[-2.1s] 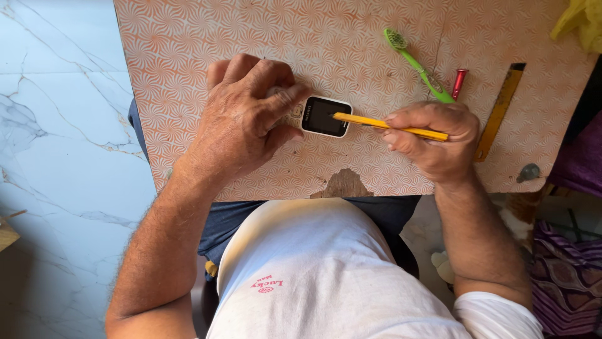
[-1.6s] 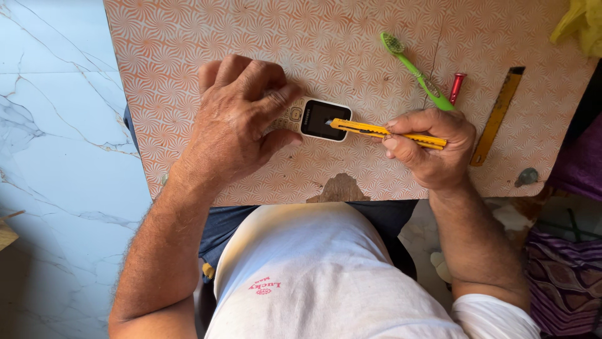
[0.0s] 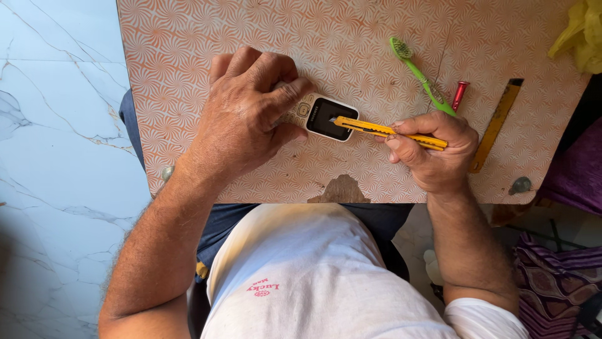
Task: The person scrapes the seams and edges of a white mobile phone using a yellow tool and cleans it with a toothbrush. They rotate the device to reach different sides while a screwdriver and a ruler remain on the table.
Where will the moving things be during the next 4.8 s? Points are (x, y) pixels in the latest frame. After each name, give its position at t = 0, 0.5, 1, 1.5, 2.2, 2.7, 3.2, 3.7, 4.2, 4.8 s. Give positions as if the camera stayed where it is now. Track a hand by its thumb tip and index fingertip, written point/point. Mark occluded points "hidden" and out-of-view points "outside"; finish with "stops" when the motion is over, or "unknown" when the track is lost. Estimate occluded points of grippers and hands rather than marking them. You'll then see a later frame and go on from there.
yellow utility knife: (389, 133) (390, 133) (383, 128) (380, 132) (381, 132) (381, 135) (381, 136) (381, 137) (381, 134) (381, 145)
left hand: (304, 143)/(316, 87) (303, 141)/(311, 85) (297, 137)/(287, 79) (295, 138)/(290, 85) stops
right hand: (394, 135)/(401, 130) (394, 135)/(401, 128) (388, 131)/(398, 123) (385, 134)/(393, 127) (385, 134)/(394, 128) (384, 138)/(393, 129) (384, 139)/(394, 131) (383, 139)/(393, 132) (383, 138)/(394, 131) (385, 145)/(393, 140)

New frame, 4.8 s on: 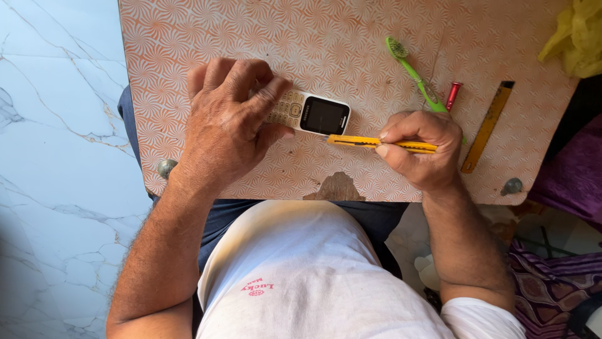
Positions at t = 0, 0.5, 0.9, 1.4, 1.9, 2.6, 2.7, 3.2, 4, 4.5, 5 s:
white mobile phone: (297, 110) (296, 109) (294, 105) (290, 98) (289, 100) (291, 101) (291, 99) (313, 127) (308, 121) (312, 125) (315, 133)
yellow utility knife: (380, 144) (378, 128) (385, 109) stops
green toothbrush: (420, 83) (420, 83) (445, 71) (357, 123) (357, 102) (366, 109) (372, 114) (371, 120) (388, 120) (387, 106) (389, 117)
left hand: (295, 137)/(290, 84) (292, 133)/(281, 87) (294, 128)/(274, 92) (299, 125)/(268, 98) (299, 129)/(270, 99) (305, 134)/(270, 66) (307, 128)/(285, 75) (323, 147)/(300, 108) (320, 144)/(322, 99) (332, 147)/(322, 106) (327, 157)/(317, 111)
right hand: (383, 144)/(391, 139) (396, 154)/(422, 111) (418, 61)/(434, 50) (349, 121)/(349, 99) (341, 100)/(345, 83) (369, 115)/(365, 86) (370, 123)/(370, 94) (316, 134)/(342, 80) (346, 116)/(347, 66) (338, 117)/(343, 77) (347, 140)/(333, 99)

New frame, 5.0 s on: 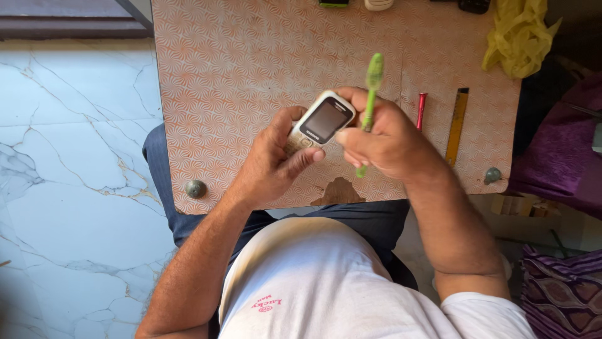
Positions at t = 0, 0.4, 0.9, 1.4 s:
white mobile phone: (311, 136) (309, 132) (307, 130) (306, 121)
green toothbrush: (369, 113) (361, 110) (364, 112) (351, 107)
left hand: (324, 155)/(311, 120) (321, 149)/(309, 111) (319, 147)/(310, 110) (320, 141)/(309, 100)
right hand: (337, 135)/(323, 106) (329, 126)/(318, 93) (334, 125)/(318, 90) (317, 100)/(314, 94)

